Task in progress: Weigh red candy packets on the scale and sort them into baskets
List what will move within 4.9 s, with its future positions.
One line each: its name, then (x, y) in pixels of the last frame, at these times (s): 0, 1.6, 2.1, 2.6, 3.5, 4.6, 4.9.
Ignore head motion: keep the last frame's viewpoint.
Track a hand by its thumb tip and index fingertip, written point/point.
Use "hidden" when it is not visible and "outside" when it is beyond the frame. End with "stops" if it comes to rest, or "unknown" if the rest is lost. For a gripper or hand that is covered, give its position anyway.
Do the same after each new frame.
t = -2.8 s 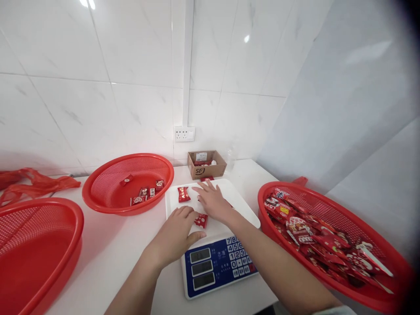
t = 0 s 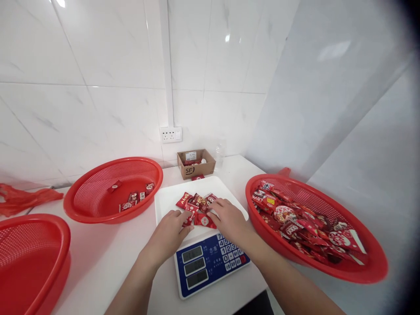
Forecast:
dark red candy packet with gold print: (200, 202) (200, 202) (200, 202) (200, 202) (199, 194) (191, 195) (191, 195)
left hand: (190, 224)/(194, 216) (179, 208)/(179, 202) (183, 211)/(185, 205) (182, 212)/(185, 205) (182, 214)/(186, 206) (186, 225)/(191, 213) (187, 223)/(188, 208)
right hand: (209, 212)/(205, 211) (261, 214)/(258, 214) unknown

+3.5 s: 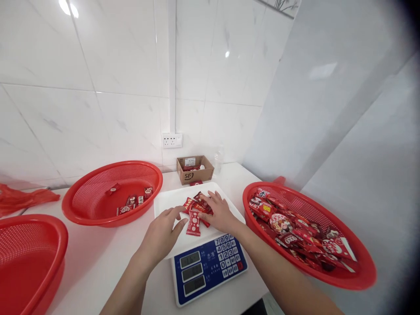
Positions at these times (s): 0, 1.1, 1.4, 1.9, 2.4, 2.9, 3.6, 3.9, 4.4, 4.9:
red candy packet with cream lettering: (188, 205) (181, 206) (183, 207) (183, 207) (183, 207) (196, 216) (196, 229) (199, 226) (205, 228) (204, 230)
dark red candy packet with gold print: (200, 199) (191, 200) (191, 200) (191, 200) (191, 200) (191, 196) (188, 215) (189, 219) stops
red candy packet with white dots: (194, 222) (191, 225) (191, 222) (193, 225) (199, 221) (205, 218) stops
left hand: (183, 217)/(187, 210) (185, 229)/(191, 217) (187, 228)/(188, 212) (188, 227)/(189, 215) (194, 232)/(195, 219) (194, 225)/(203, 204) (187, 231)/(193, 209) (188, 225)/(190, 212) (193, 221)/(191, 216) (195, 222)/(190, 217)
right hand: (198, 214)/(200, 196) (210, 222)/(203, 210) (207, 224)/(201, 215) (197, 233)/(193, 218) (206, 227)/(198, 217) (212, 222)/(203, 214) (216, 214)/(208, 208) (209, 225)/(202, 214) (212, 221)/(205, 211) (217, 221)/(206, 211)

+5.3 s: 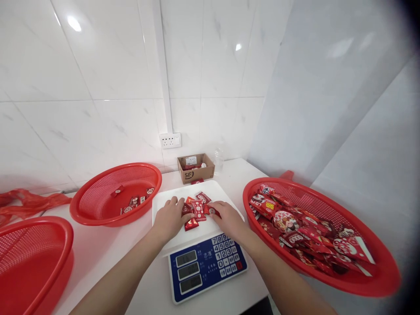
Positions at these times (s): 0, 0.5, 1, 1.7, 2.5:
left hand: (192, 211)/(185, 203) (203, 217)/(197, 196) (199, 210)/(197, 192) (213, 216)/(214, 200) (195, 221)/(195, 201)
right hand: (212, 213)/(206, 205) (209, 204)/(202, 196) (212, 210)/(202, 202) (226, 223)/(217, 211) (236, 226)/(228, 216)

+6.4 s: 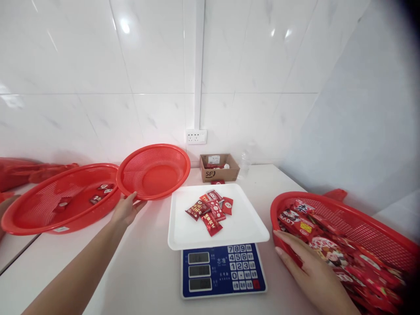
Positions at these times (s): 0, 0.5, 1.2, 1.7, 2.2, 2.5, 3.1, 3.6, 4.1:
red candy packet with cream lettering: (211, 223) (211, 223) (211, 223) (211, 223) (211, 223) (214, 227) (182, 204) (158, 187) (158, 187)
dark red candy packet with gold print: (197, 209) (197, 209) (197, 209) (203, 209) (156, 187) stops
red candy packet with white dots: (217, 211) (217, 211) (217, 211) (217, 211) (217, 211) (217, 211) (217, 211) (222, 217) (232, 210)
orange-red candy packet: (206, 199) (206, 199) (206, 199) (206, 199) (206, 199) (206, 199) (206, 199) (216, 204) hidden
left hand: (137, 192)/(136, 188) (128, 191)/(128, 188) (159, 199)/(150, 186) (200, 210)/(206, 205) (199, 206)/(202, 194) (218, 239)/(221, 225) (171, 176)/(170, 178) (214, 208)/(227, 198) (215, 191)/(214, 187)
right hand: (279, 247)/(274, 234) (278, 247)/(274, 234) (276, 245)/(272, 233) (277, 246)/(271, 232) (276, 246)/(271, 232) (276, 245)/(270, 232) (239, 227)/(232, 214) (222, 221)/(215, 207) (234, 217)/(223, 208)

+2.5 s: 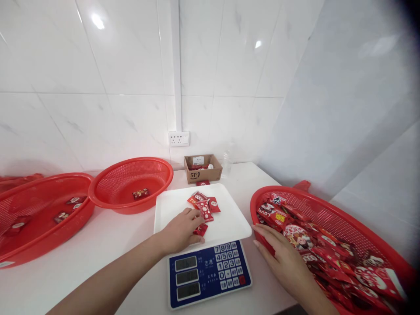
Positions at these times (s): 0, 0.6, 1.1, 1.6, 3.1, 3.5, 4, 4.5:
red candy packet with cream lettering: (200, 229) (170, 215) (136, 198) stops
red candy packet with white dots: (206, 212) (206, 212) (208, 218) (216, 210) (204, 205) (195, 211) (198, 221) (170, 190)
red candy packet with white circle: (213, 205) (213, 205) (213, 205) (213, 205) (211, 210) (203, 206) (204, 207) (175, 182)
orange-red candy packet: (194, 201) (194, 201) (201, 206) hidden hidden hidden hidden hidden
left hand: (204, 242)/(207, 227) (154, 182)/(153, 184) (200, 210)/(212, 199) (200, 194)/(199, 189) (159, 180)/(156, 174) (199, 203)/(197, 200) (201, 207)/(200, 209) (170, 179)/(166, 187)
right hand: (257, 240)/(252, 227) (223, 226)/(217, 214) (207, 222)/(200, 210) (219, 217)/(208, 210) (204, 207)/(206, 198) (201, 207)/(199, 200) (203, 209)/(206, 197) (212, 213)/(212, 203)

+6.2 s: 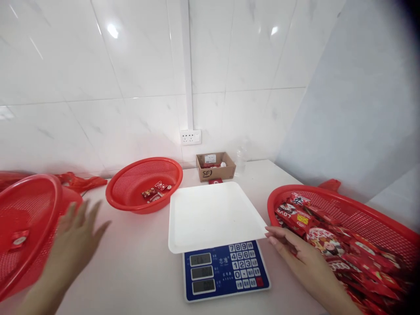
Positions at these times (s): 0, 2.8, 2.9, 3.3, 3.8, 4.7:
red plastic basket with a few candies: (30, 232) (96, 220) stops
handful of red candy packets: hidden (305, 240) (303, 238) (318, 221) (281, 206) (233, 203)
left hand: (116, 220)/(111, 202) (210, 225)/(217, 215) (210, 224)/(217, 216) (212, 226)/(218, 217) (215, 226)/(218, 210) (194, 210)/(195, 196)

